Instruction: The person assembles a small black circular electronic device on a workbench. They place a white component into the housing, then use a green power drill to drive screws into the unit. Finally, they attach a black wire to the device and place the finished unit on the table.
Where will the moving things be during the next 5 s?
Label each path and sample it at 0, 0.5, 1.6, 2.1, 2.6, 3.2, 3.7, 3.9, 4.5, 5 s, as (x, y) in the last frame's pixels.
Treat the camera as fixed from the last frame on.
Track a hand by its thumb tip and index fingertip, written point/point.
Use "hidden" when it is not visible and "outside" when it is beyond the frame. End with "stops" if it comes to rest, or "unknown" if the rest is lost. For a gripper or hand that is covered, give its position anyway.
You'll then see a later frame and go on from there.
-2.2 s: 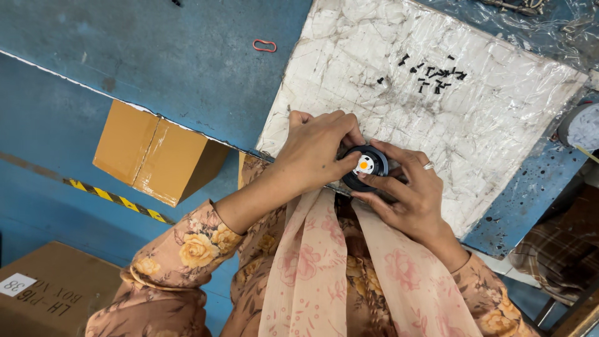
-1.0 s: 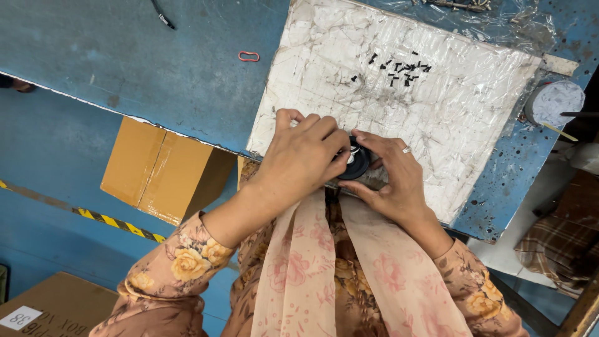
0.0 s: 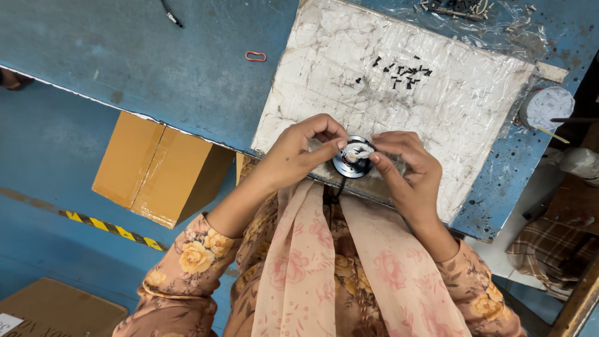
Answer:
black round housing: (353, 158) (353, 158) (357, 164) stops
white plastic ring component: (358, 151) (352, 155) (355, 159) (367, 161) (365, 159) (367, 160) (359, 158) stops
left hand: (345, 144)/(345, 142) (337, 165)/(342, 151) (337, 182)/(344, 167) (355, 156)/(358, 152) (357, 162)/(357, 152) (348, 160)/(357, 147) (340, 191)/(354, 167) (339, 192)/(354, 172) (330, 177)/(353, 171) (334, 183)/(347, 175)
right hand: (370, 156)/(372, 147) (373, 167)/(363, 161) (374, 181)/(380, 161) (356, 192)/(380, 143) (354, 190)/(375, 142) (355, 189)/(374, 143) (355, 189)/(372, 146) (354, 188)/(371, 145) (354, 189)/(370, 158) (355, 191)/(375, 157)

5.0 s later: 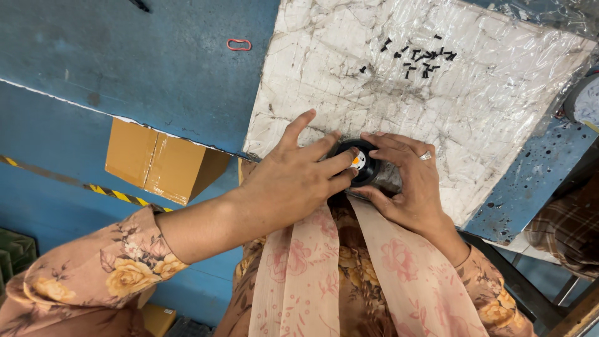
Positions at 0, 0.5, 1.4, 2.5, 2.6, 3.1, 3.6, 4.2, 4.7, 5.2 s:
black round housing: (358, 162) (358, 161) (362, 165) (362, 167) (361, 167) (366, 171) (370, 177) stops
white plastic ring component: (358, 160) (356, 159) (359, 163) (359, 165) (358, 165) (363, 169) (367, 175) stops
left hand: (328, 185)/(345, 174) (323, 184)/(351, 170) (322, 182)/(352, 174) (325, 187)/(350, 174) (325, 183)/(350, 172) (330, 187)/(360, 176) (343, 201)/(367, 184) (343, 196)/(365, 184) (341, 192)/(359, 190) (350, 204)/(366, 183)
right hand: (355, 190)/(376, 153) (354, 188)/(371, 154) (356, 191)/(379, 152) (359, 194)/(381, 149) (352, 201)/(381, 147) (355, 196)/(388, 146) (353, 204)/(406, 148) (360, 199)/(402, 160) (360, 200)/(403, 163) (361, 197)/(399, 157)

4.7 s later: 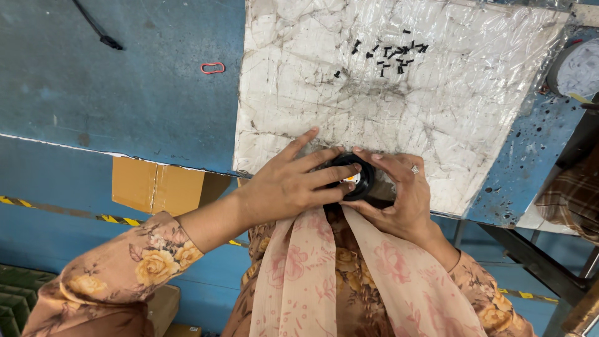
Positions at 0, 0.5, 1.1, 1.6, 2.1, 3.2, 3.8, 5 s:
left hand: (325, 193)/(341, 190) (334, 205)/(347, 183) (320, 192)/(339, 190) (323, 195)/(336, 193) (324, 196)/(340, 190) (324, 191)/(337, 186) (327, 199)/(335, 192) (328, 185)/(348, 184)
right hand: (345, 199)/(379, 159) (346, 197)/(373, 154) (351, 201)/(372, 155) (349, 199)/(372, 153) (346, 200)/(362, 178) (344, 206)/(370, 167) (344, 202)/(354, 149) (412, 76)/(416, 65)

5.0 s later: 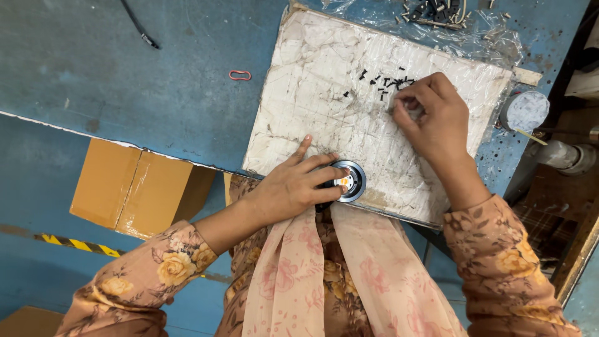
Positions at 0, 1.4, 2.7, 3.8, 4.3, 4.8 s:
black round housing: (345, 181) (349, 179) (352, 176) (351, 173) (350, 172) (364, 160)
white plastic ring component: (343, 182) (347, 179) (349, 177) (348, 173) (347, 174) (364, 161)
green power drill: hidden hidden (479, 189) (465, 189) (547, 177) (598, 198)
left hand: (321, 192)/(340, 191) (325, 191)/(345, 189) (329, 189)/(349, 186) (332, 189)/(347, 185) (326, 184)/(343, 180) (344, 148)/(366, 155)
right hand: (396, 106)/(400, 98) (578, 249)/(582, 186) (595, 252)/(542, 164) (584, 251)/(512, 173) outside outside

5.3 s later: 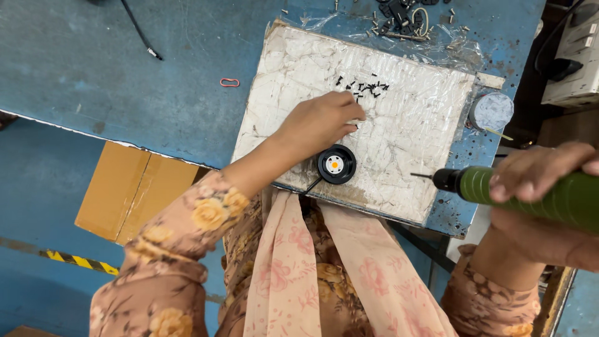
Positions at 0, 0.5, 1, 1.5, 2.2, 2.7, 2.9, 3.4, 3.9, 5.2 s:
green power drill: (524, 190) (505, 179) (495, 169) (481, 170) (466, 166) (438, 147) (429, 147) (426, 152) (422, 148) (445, 186)
small black screw: (358, 125) (362, 141) (362, 145) (356, 153) hidden hidden hidden hidden hidden hidden
left hand: (352, 132)/(357, 120) (357, 138)/(353, 133) (356, 145)/(353, 139) (352, 154)/(349, 148) (335, 164)/(340, 151) (323, 189)/(335, 177) (329, 192)/(334, 184) (328, 188)/(332, 182) (330, 189)/(341, 175) (313, 181)/(334, 173)
right hand: outside/(584, 171) outside/(543, 194) outside/(546, 191) (595, 247)/(534, 162) (553, 220)/(475, 139) (524, 190)/(430, 125) (516, 180)/(425, 133) (509, 191)/(426, 138) (506, 179)/(413, 127) (518, 229)/(476, 187)

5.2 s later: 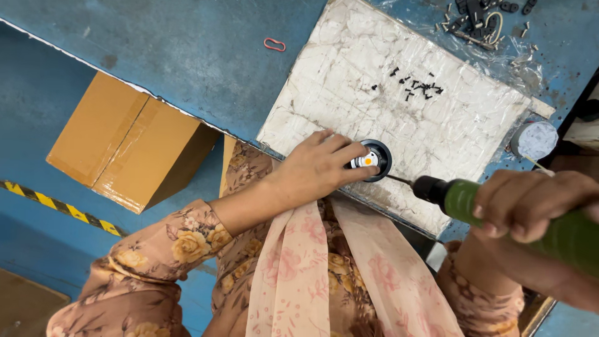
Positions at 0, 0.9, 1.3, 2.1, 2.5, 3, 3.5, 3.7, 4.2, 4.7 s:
green power drill: (513, 215) (495, 214) (497, 216) (495, 210) (493, 209) (487, 214) (510, 216) (519, 217) (507, 189) (499, 184)
left hand: (346, 172)/(372, 168) (351, 173)/(377, 164) (352, 171)/(377, 164) (354, 169)/(377, 164) (354, 170)/(377, 164) (355, 173)/(375, 166) (349, 174)/(376, 165) (344, 185)/(371, 168) stops
right hand: (593, 280)/(555, 225) (598, 293)/(522, 193) outside/(557, 208) (596, 305)/(519, 195) (593, 307)/(515, 192) (588, 320)/(505, 199) (532, 252)/(552, 232) (514, 258)/(546, 225) outside/(555, 173) outside/(537, 172)

